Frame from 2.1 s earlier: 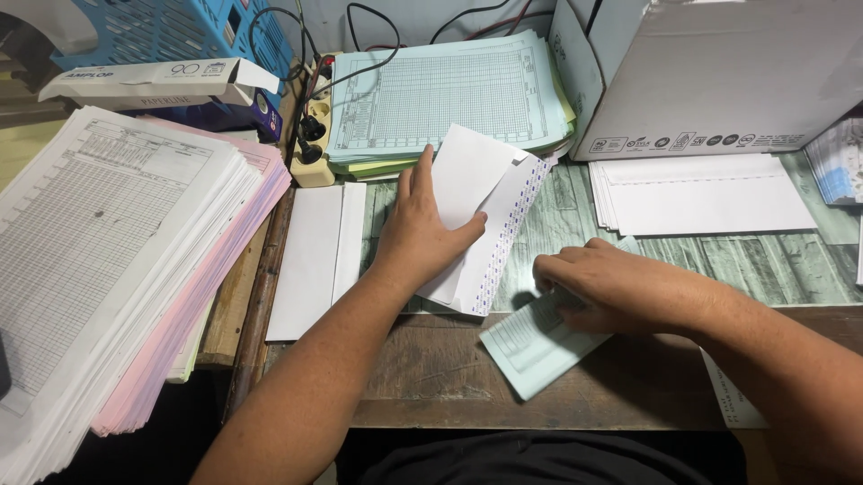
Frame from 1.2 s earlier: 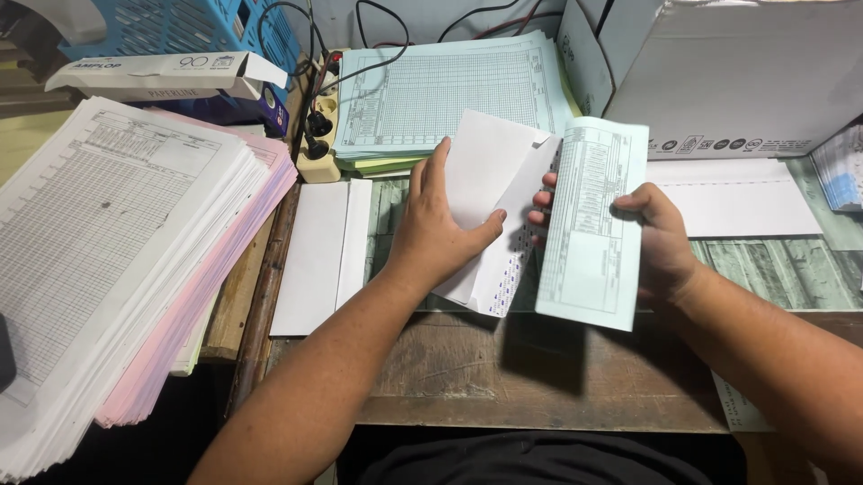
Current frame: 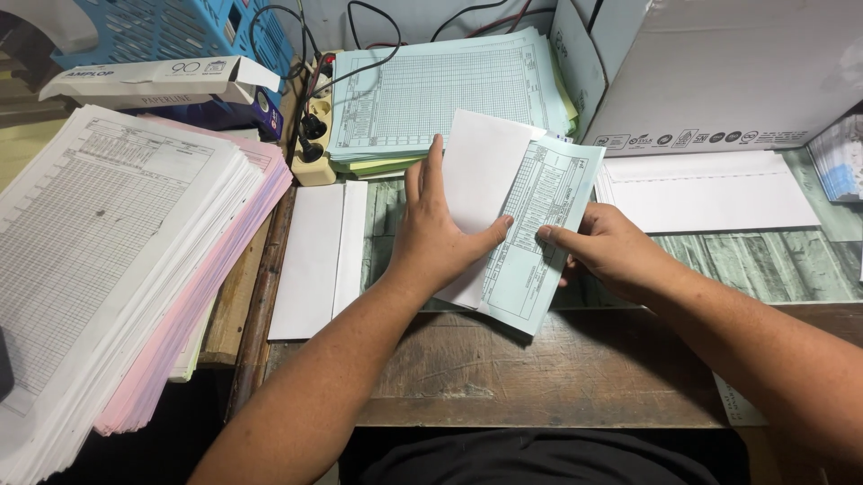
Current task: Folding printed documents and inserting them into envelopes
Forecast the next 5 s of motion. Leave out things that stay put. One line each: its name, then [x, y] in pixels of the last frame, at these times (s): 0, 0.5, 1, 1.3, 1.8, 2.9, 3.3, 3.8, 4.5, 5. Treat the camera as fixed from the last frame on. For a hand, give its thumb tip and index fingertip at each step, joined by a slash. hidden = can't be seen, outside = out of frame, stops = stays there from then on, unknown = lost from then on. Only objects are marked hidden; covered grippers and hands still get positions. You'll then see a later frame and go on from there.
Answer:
white envelope: [479, 209] [491, 219] [498, 233] [514, 243] [505, 233] [488, 231] [354, 245] [326, 259] [318, 255] [315, 255]
left hand: [509, 225]/[435, 138] [474, 202]/[447, 156] [483, 207]/[483, 169] [513, 228]/[498, 183] [496, 215]/[488, 184] [513, 268]/[464, 172] [411, 234]/[340, 170] [369, 239]/[321, 207] [372, 228]/[323, 189] [450, 242]/[436, 203]
right hand: [540, 232]/[533, 231] [539, 219]/[542, 189] [551, 223]/[538, 202] [537, 225]/[526, 198] [539, 230]/[539, 223] [551, 250]/[508, 223] [542, 254]/[504, 221] [527, 210]/[506, 190] [538, 152]/[527, 147] [538, 151]/[534, 154]

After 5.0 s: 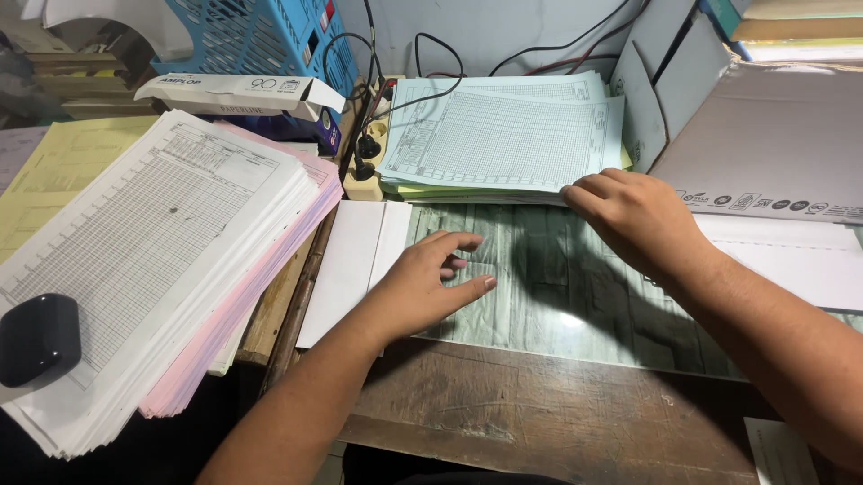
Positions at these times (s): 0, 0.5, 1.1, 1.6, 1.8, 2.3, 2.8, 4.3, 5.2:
light blue printed form: [502, 137] [491, 213] [556, 256] [553, 300] [543, 297] [509, 289] stops
left hand: [489, 284]/[478, 242] [436, 220]/[449, 226] [546, 336]/[580, 305] [544, 353]/[547, 296] [539, 350]/[545, 290] [523, 313]/[533, 263] [549, 370]/[540, 265] [551, 379]/[538, 271] [554, 379]/[538, 258]
right hand: [586, 201]/[581, 203] [534, 351]/[541, 346] [750, 196]/[640, 210] [640, 243]/[657, 208] [679, 239]/[653, 192] [588, 325]/[575, 276] [591, 338]/[576, 251] [630, 323]/[600, 296] [594, 271]/[591, 211]

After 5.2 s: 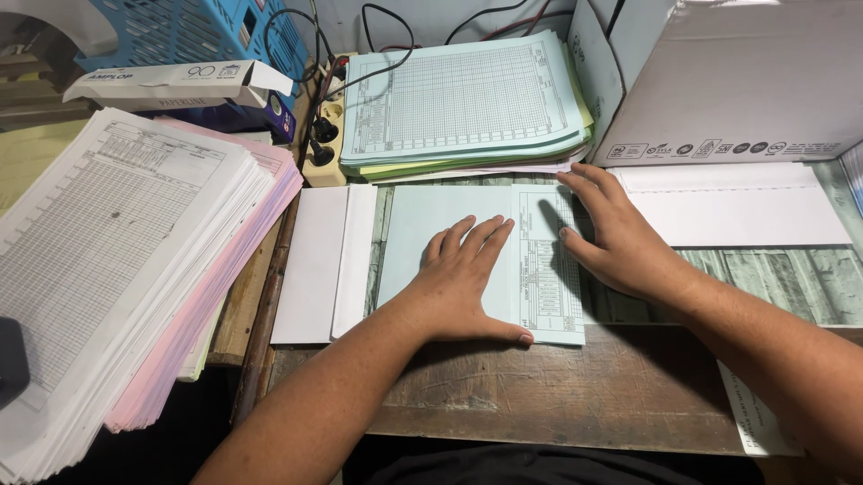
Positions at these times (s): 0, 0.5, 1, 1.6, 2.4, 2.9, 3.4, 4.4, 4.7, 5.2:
light blue printed form: [483, 263] [486, 261] [519, 210] [525, 265] [500, 269] [502, 273] [505, 274] [498, 272] [496, 273] [521, 255]
left hand: [533, 345]/[509, 226] [535, 344]/[511, 223] [528, 265]/[463, 158] [480, 245]/[487, 192] [474, 261]/[490, 222] [513, 341]/[500, 240] [517, 361]/[503, 238] [527, 354]/[506, 232] [512, 270]/[486, 204] [501, 253]/[464, 165]
right hand: [566, 233]/[557, 172] [563, 222]/[588, 147] [595, 223]/[587, 189] [627, 273]/[566, 268] [548, 284]/[544, 252] [553, 316]/[550, 233] [540, 271]/[549, 209] [556, 260]/[544, 206] [550, 271]/[540, 238] [554, 251]/[580, 171]

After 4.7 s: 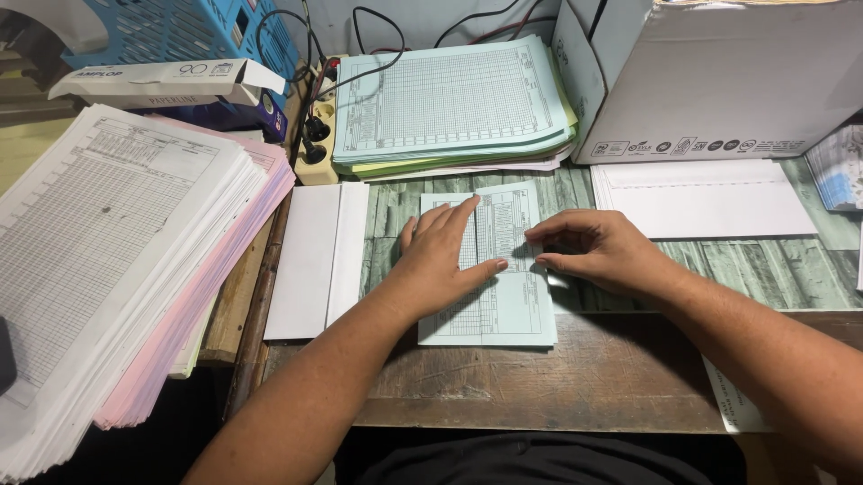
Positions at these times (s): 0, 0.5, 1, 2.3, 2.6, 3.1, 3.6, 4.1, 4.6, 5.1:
light blue printed form: [485, 265] [509, 247] [540, 226] [516, 279] [515, 280] [517, 280] [521, 278] [532, 268] [529, 261] [528, 260]
left hand: [501, 261]/[475, 199] [490, 245]/[453, 160] [433, 187]/[445, 187] [497, 279]/[501, 243] [503, 292]/[496, 230] [512, 372]/[489, 233] [515, 316]/[485, 229] [543, 384]/[503, 372] [510, 304]/[515, 245] [510, 303]/[513, 245]
right hand: [537, 262]/[527, 231] [541, 243]/[565, 167] [577, 229]/[591, 205] [546, 283]/[538, 263] [545, 251]/[545, 234] [525, 304]/[512, 241] [524, 292]/[512, 236] [533, 278]/[529, 216] [681, 251]/[645, 176] [689, 229]/[652, 204]

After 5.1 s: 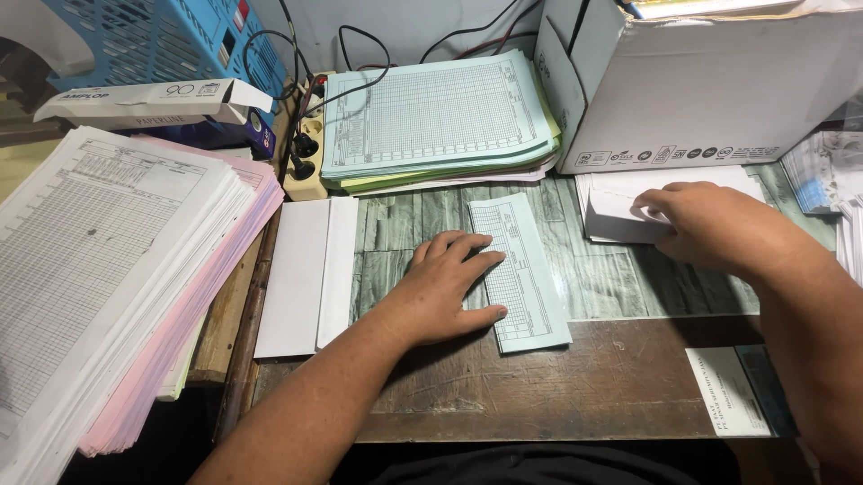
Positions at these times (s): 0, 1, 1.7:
light blue printed form: [516, 272] [529, 343] [529, 343]
white envelope: [681, 205] [522, 264] [518, 230]
left hand: [501, 314]/[503, 256] [470, 239]/[455, 191] [499, 267]/[507, 245]
right hand: [673, 236]/[637, 212] [561, 259]/[558, 250] [552, 250]/[558, 208]

